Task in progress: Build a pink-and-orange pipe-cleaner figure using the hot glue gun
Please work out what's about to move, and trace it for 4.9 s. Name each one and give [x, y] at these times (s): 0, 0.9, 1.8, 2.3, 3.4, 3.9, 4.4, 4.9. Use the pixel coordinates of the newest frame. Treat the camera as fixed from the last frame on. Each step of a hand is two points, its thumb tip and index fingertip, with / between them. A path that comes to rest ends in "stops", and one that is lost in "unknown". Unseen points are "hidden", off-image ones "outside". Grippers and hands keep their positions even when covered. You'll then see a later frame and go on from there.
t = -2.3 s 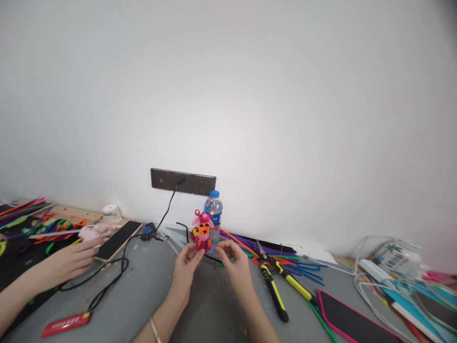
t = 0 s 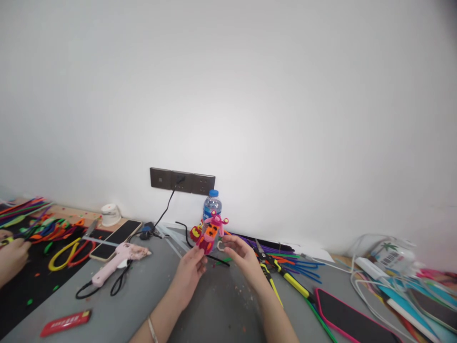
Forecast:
pink-and-orange pipe-cleaner figure: [211, 233] [223, 242] [226, 247] [230, 252] [214, 235] [221, 239] [230, 251] [232, 254]
left hand: [205, 248]/[204, 248] [210, 253]/[210, 258] [213, 259]/[211, 259] [215, 260]/[216, 255] [206, 251]/[202, 248] [210, 252]/[209, 250] [217, 260]/[218, 262] [220, 264]/[222, 263]
right hand: [226, 247]/[224, 239] [237, 243]/[228, 238] [248, 238]/[236, 233] [239, 243]/[236, 244] [240, 241]/[240, 244] [239, 250]/[238, 249] [241, 256]/[234, 242] [243, 255]/[235, 241]

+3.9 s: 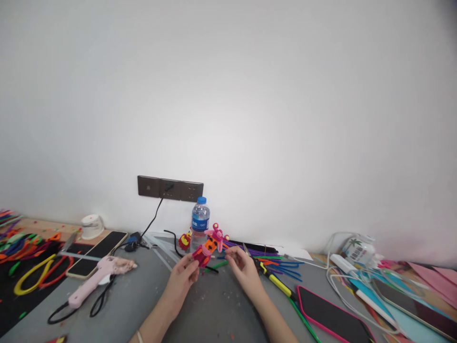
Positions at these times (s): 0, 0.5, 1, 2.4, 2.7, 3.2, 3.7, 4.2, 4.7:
pink-and-orange pipe-cleaner figure: [209, 247] [217, 258] [220, 260] [215, 267] stops
left hand: [199, 261]/[198, 258] [206, 268]/[207, 270] [208, 272]/[211, 271] [208, 285]/[205, 264] [203, 279]/[204, 263] [201, 277]/[203, 262] stops
right hand: [227, 256]/[226, 255] [228, 262]/[221, 249] [230, 261]/[223, 247] [217, 268]/[215, 261] [214, 272]/[214, 263] stops

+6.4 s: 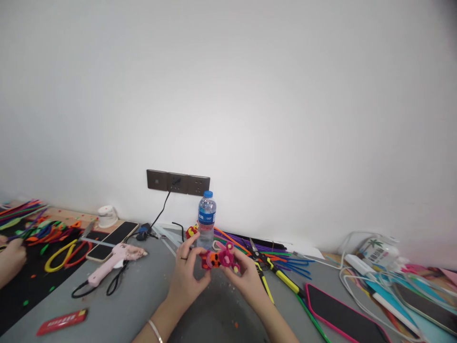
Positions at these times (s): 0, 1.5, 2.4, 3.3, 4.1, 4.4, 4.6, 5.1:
pink-and-orange pipe-cleaner figure: [217, 258] [254, 249] [235, 287] stops
orange pipe cleaner: hidden [231, 238] [231, 238] [247, 224] [252, 239] [248, 244] [243, 252] [240, 255]
left hand: [202, 266]/[206, 254] [178, 237]/[173, 252] [181, 236]/[188, 233] [190, 241]/[195, 244] [216, 272]/[213, 254] [212, 263]/[209, 261] [205, 257]/[204, 256] [205, 254]/[204, 255]
right hand: [221, 264]/[220, 256] [255, 237]/[248, 236] [253, 246]/[248, 245] [251, 244]/[243, 237] [251, 239]/[252, 239] [243, 244]/[243, 247] [239, 246]/[241, 251] [235, 249]/[234, 251]

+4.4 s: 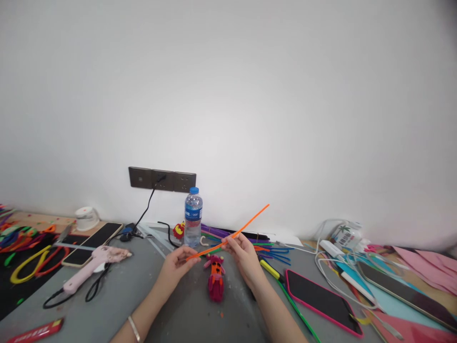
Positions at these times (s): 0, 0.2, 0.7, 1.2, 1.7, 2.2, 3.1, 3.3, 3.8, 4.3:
orange pipe cleaner: [232, 237] [226, 246] [224, 249] [233, 248] [221, 242] [226, 250] [205, 295] [205, 292] [204, 291] [201, 293]
left hand: [198, 259]/[196, 257] [191, 253]/[190, 253] [191, 251]/[190, 252] [194, 255]/[192, 261] [202, 266]/[199, 268] [193, 251]/[190, 256] [195, 258]/[195, 256] [196, 260]/[197, 254] [195, 261]/[198, 253] [195, 263]/[195, 263]
right hand: [228, 237]/[228, 241] [224, 240]/[227, 245] [220, 243]/[220, 245] [204, 262]/[204, 253] [206, 260]/[208, 262] [244, 229]/[236, 241] [199, 263]/[205, 291] [200, 262]/[207, 289] [199, 265]/[206, 291] [196, 268]/[204, 296]

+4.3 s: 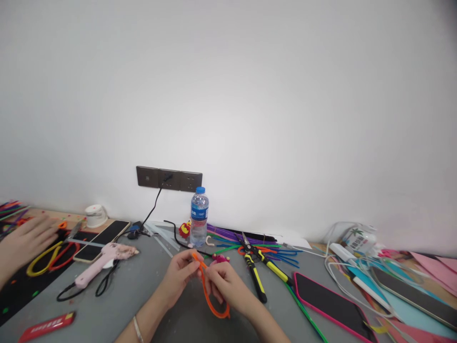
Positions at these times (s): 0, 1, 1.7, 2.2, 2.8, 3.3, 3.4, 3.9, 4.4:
orange pipe cleaner: [208, 293] [216, 247] [220, 272] [214, 261] [196, 236] [195, 237] [195, 237] [197, 238] [205, 245]
yellow-and-black cutters: [261, 265] [261, 265] [261, 265] [261, 265] [256, 265] [260, 258] [262, 254] [247, 275] [236, 276]
left hand: [202, 263]/[201, 262] [200, 252]/[196, 255] [203, 259]/[214, 274] [210, 270]/[203, 291] [195, 248]/[198, 255] [192, 248]/[197, 249] [192, 248]/[197, 247] [193, 250]/[199, 249] [199, 256]/[207, 255]
right hand: [203, 267]/[210, 296] [228, 248]/[224, 247] [229, 244]/[227, 245] [221, 249]/[217, 250] [247, 258]/[254, 248] [250, 255]/[257, 244] [250, 248]/[252, 241] [244, 249]/[225, 257] [227, 253]/[215, 260]

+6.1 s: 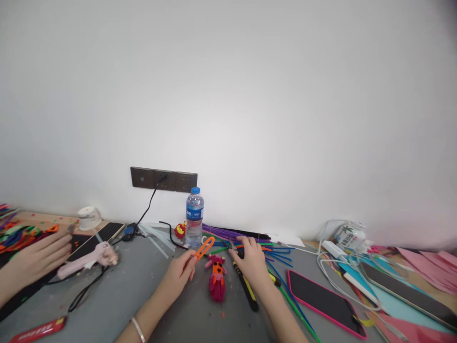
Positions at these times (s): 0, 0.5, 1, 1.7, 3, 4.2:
orange pipe cleaner: [204, 249] [212, 266] [228, 243] [228, 251] [228, 251] [234, 246]
bent orange pipe cleaner: [253, 249] [253, 249] [251, 248] [249, 248] [247, 240] [247, 240]
left hand: [197, 257]/[201, 265] [202, 264]/[205, 275] [196, 257]/[199, 257] [197, 259]/[200, 263] [198, 260]/[202, 264] [201, 267]/[203, 261]
right hand: [231, 251]/[234, 242] [208, 266]/[208, 265] [236, 243]/[235, 243] [256, 250]/[250, 249] [256, 237]/[257, 229] [220, 245]/[224, 252]

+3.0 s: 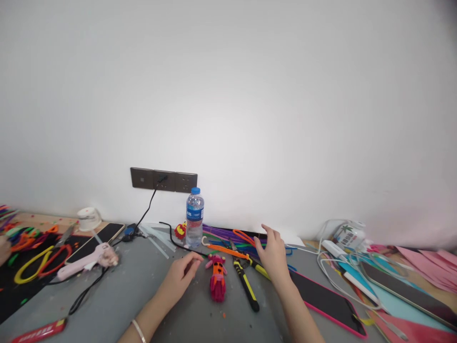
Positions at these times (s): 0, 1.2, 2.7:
orange pipe cleaner: [228, 252] [235, 246] [214, 255]
left hand: [199, 260]/[203, 264] [202, 268]/[203, 262] [209, 282]/[208, 288]
right hand: [257, 237]/[258, 229] [221, 246]/[225, 252] [207, 271]/[208, 271]

